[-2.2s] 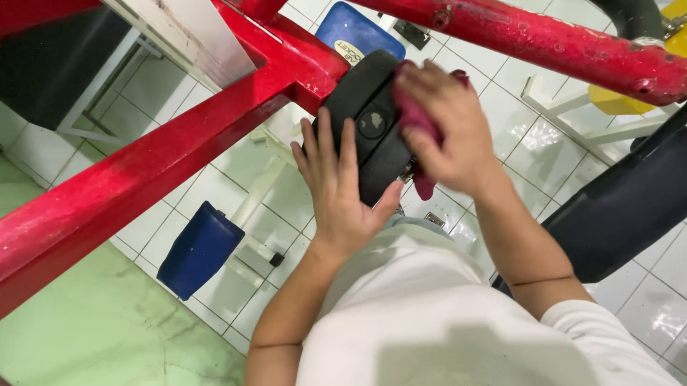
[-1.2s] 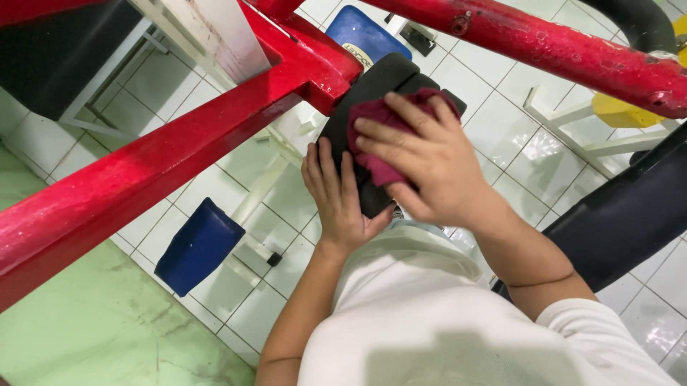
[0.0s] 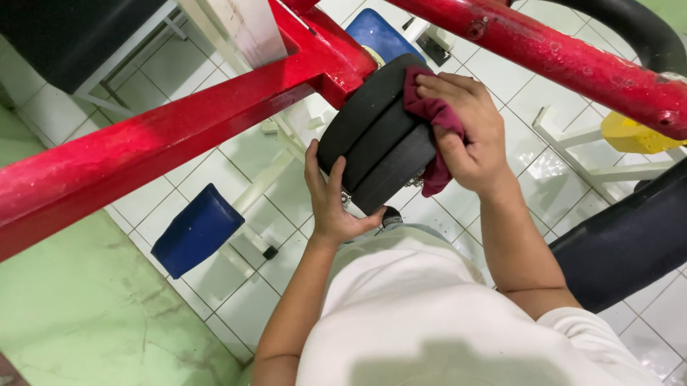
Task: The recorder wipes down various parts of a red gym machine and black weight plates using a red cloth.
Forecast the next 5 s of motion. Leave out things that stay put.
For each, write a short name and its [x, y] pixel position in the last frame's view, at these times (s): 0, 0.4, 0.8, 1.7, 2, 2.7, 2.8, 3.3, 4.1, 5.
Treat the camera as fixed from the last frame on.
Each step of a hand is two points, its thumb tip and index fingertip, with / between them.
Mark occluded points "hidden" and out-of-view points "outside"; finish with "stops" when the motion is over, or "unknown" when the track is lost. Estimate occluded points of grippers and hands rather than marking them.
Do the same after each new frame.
dark red cloth: [432, 120] [414, 115] [459, 131] [315, 321] outside outside outside outside [59, 368] [112, 269]
left hand: [391, 204]/[344, 156] [412, 186]/[356, 128] [404, 192]/[358, 162] [307, 315]/[272, 300] outside/[194, 384] outside outside outside [58, 378]/[59, 376] [129, 271]/[126, 275]
right hand: [439, 121]/[420, 87] [415, 139]/[389, 102] [473, 146]/[451, 112] [333, 334]/[311, 308] outside/[234, 370] outside outside outside [61, 360]/[65, 360] [111, 268]/[99, 265]

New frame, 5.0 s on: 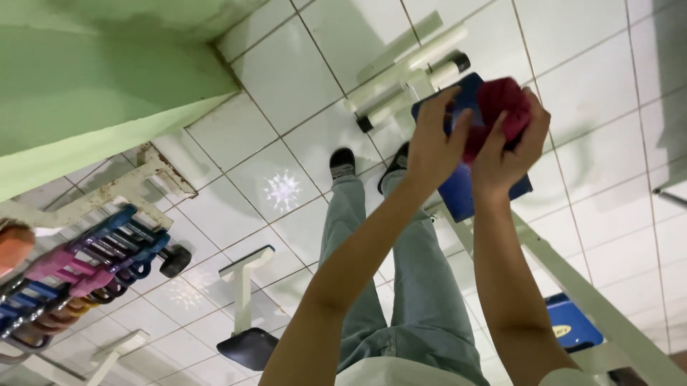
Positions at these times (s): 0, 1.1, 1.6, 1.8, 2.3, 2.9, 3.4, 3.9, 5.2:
dark red cloth: [498, 113] [469, 142] [453, 133] [457, 114] [458, 118] [459, 125] [460, 147] [478, 152] [502, 154]
left hand: [468, 115]/[458, 89] [425, 134]/[428, 112] [403, 134]/[402, 114] [396, 134]/[395, 115] [394, 130]/[390, 111] [414, 128]/[410, 106] [424, 133]/[422, 112] [441, 131]/[440, 107] [477, 142]/[498, 124]
right hand: [501, 114]/[522, 91] [459, 146]/[474, 120] [444, 131]/[449, 107] [440, 105]/[468, 82] [432, 115]/[477, 95] [427, 121]/[478, 102] [430, 146]/[469, 121] [466, 153]/[493, 130] [490, 155]/[517, 138]

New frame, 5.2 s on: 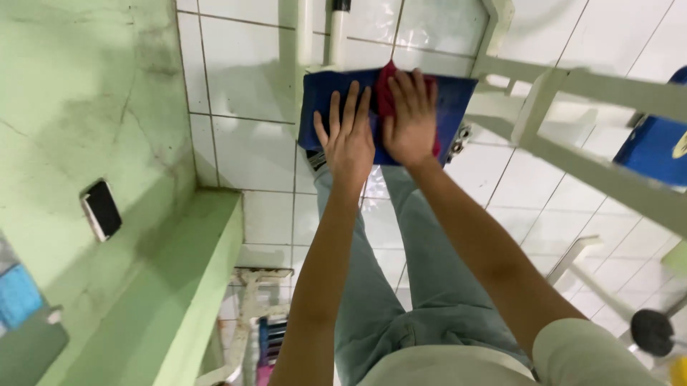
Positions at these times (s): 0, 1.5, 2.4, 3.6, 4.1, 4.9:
dark red cloth: [399, 102] [429, 137] [437, 148] [488, 154] [539, 174] [606, 233]
left hand: [370, 116]/[365, 88] [334, 143]/[342, 119] [317, 145]/[314, 119] [454, 171]/[479, 145] [505, 173]/[536, 136] [588, 225]/[596, 212]
right hand: [391, 113]/[396, 77] [417, 151]/[439, 127] [436, 151]/[458, 133] [491, 168]/[520, 141] [542, 192]/[585, 165] [565, 228]/[665, 254]

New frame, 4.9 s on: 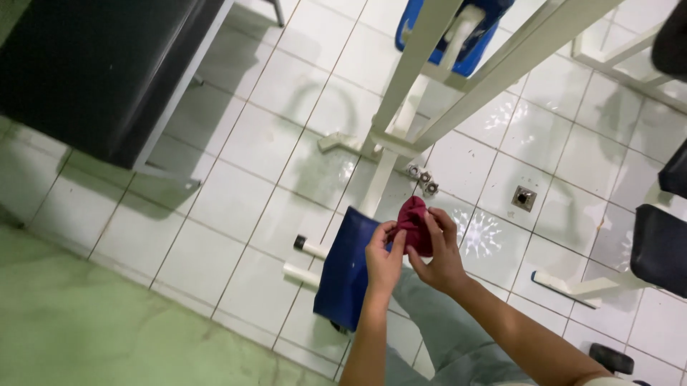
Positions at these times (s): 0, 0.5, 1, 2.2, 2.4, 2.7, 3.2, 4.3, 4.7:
dark red cloth: [413, 226] [458, 140] outside outside outside outside outside outside outside
left hand: [408, 233]/[403, 225] [453, 159]/[452, 145] [447, 120]/[455, 88] [498, 9]/outside outside [484, 15]/outside [445, 63]/outside [391, 119]/[388, 102] [441, 97]/[445, 59]
right hand: [407, 245]/[424, 211] [460, 157]/[461, 127] outside outside outside outside outside [437, 33]/[426, 32] [551, 10]/outside

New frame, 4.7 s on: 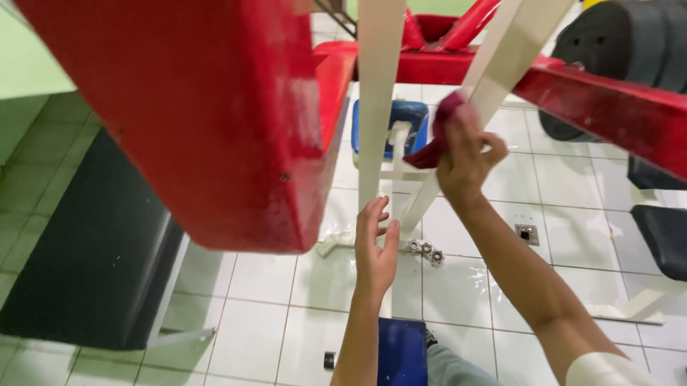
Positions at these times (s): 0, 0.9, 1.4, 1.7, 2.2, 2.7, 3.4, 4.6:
dark red cloth: [442, 131] [505, 27] outside [502, 14] [456, 120] [444, 154] [428, 197] outside
left hand: [396, 222]/[387, 195] [485, 172]/[476, 134] [463, 174]/[455, 140] [469, 183]/[463, 154] [456, 216]/[452, 191] [433, 228]/[430, 206] [400, 257]/[396, 239] outside
right hand: [448, 138]/[447, 118] [491, 36]/outside [494, 0]/outside [480, 36]/outside [457, 133]/[466, 106] [443, 165]/[444, 145] [434, 211]/[426, 193] outside

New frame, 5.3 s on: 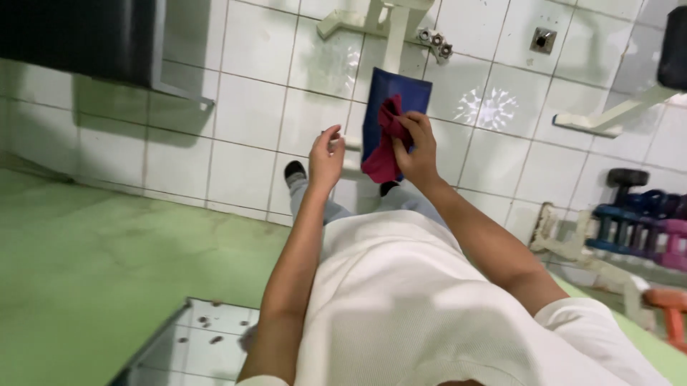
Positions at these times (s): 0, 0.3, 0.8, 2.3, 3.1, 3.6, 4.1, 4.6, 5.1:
dark red cloth: [385, 142] [319, 111] [317, 67] outside outside outside outside outside outside
left hand: [343, 140]/[340, 126] [305, 112]/[309, 98] [311, 63]/[317, 54] outside outside outside outside outside outside
right hand: [397, 136]/[395, 118] [328, 112]/[330, 93] [320, 70]/[324, 51] outside outside outside outside outside outside

